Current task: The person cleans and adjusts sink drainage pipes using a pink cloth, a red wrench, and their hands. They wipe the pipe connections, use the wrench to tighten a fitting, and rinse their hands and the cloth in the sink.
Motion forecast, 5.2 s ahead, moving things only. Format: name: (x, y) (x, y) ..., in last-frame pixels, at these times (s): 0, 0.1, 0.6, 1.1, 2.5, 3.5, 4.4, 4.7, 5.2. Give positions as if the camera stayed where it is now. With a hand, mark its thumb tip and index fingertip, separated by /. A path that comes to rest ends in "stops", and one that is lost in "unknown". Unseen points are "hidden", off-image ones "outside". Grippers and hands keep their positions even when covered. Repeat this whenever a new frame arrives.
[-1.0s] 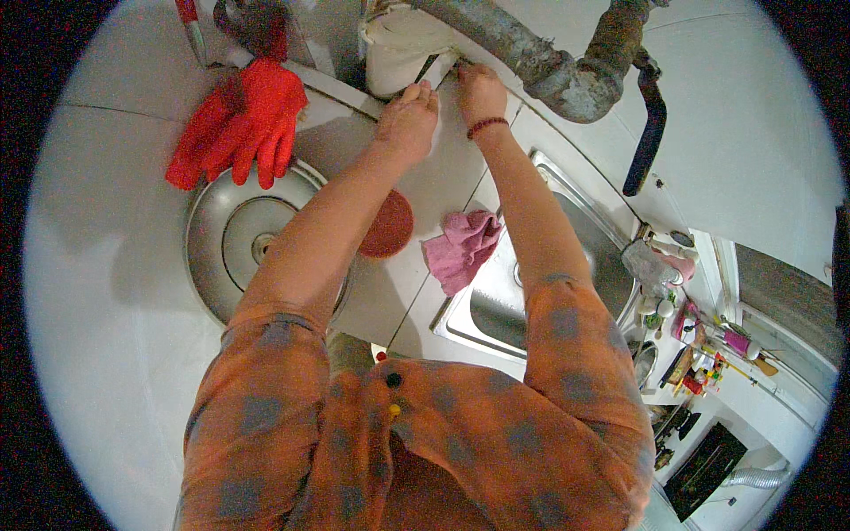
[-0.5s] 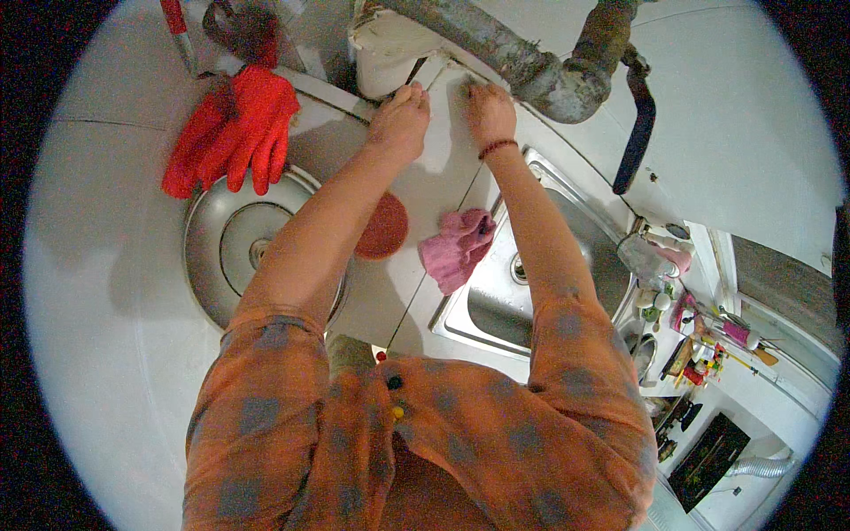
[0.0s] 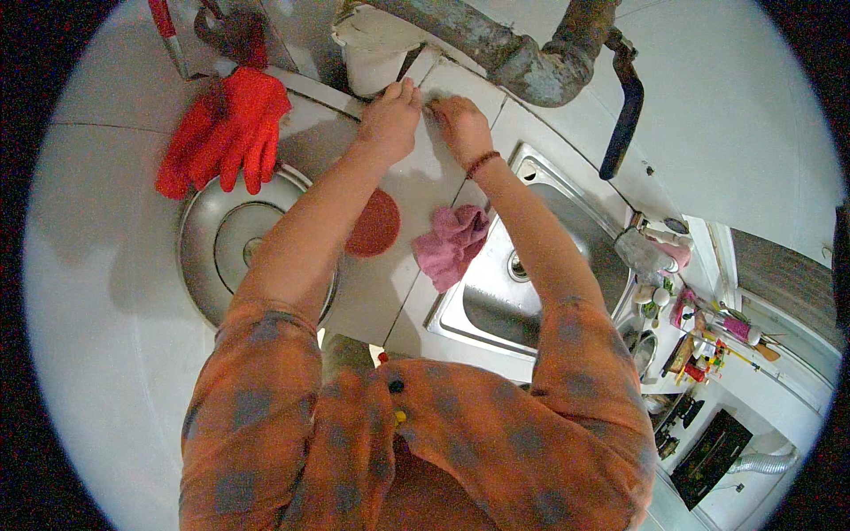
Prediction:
small grey scouring pad: (433, 108) (444, 97) (441, 140) (575, 288) (599, 274) (602, 285) (561, 274) (550, 272) (439, 93)
white faucet handle: (644, 295) (644, 295) (644, 295) (644, 295) (660, 288) (653, 293) (659, 302) (645, 300) (645, 300)
left hand: (402, 120)/(414, 90) (405, 120)/(417, 90) (410, 118)/(421, 97) (584, 252)/(594, 236) (653, 318)/(659, 293) (652, 321)/(659, 287) (652, 326)/(673, 291) (523, 304)/(532, 284) (429, 292)/(437, 277)
right hand: (444, 112)/(438, 104) (452, 106)/(447, 99) (452, 143)/(448, 138) (583, 293)/(577, 284) (612, 273)/(604, 266) (620, 269)/(614, 269) (612, 268)/(602, 245) (552, 259)/(551, 258) (437, 102)/(442, 82)

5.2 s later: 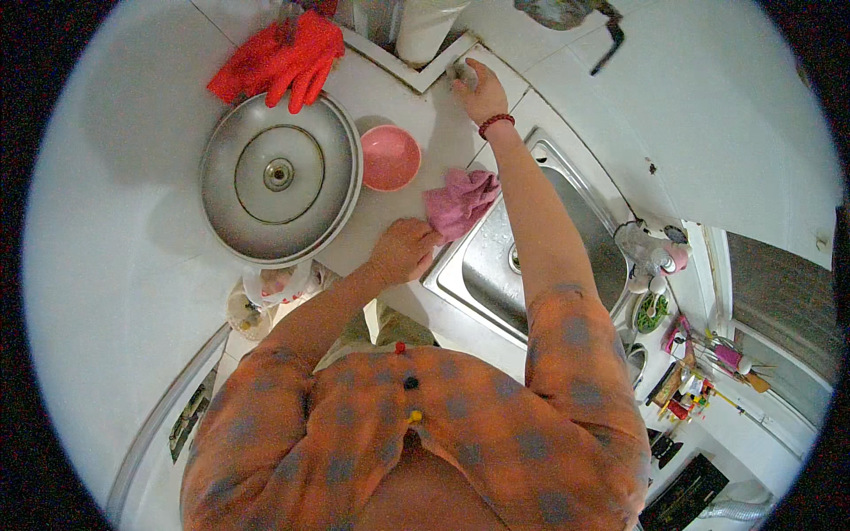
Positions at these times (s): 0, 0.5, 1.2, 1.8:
small grey scouring pad: (462, 73) (461, 60) (455, 70) (476, 54)
left hand: (427, 252)/(437, 238) (428, 258)/(439, 241) (436, 229)/(438, 211) (439, 227)/(441, 210)
right hand: (459, 79)/(466, 65) (460, 64)/(464, 64) (452, 70)/(456, 67) (473, 53)/(474, 53)

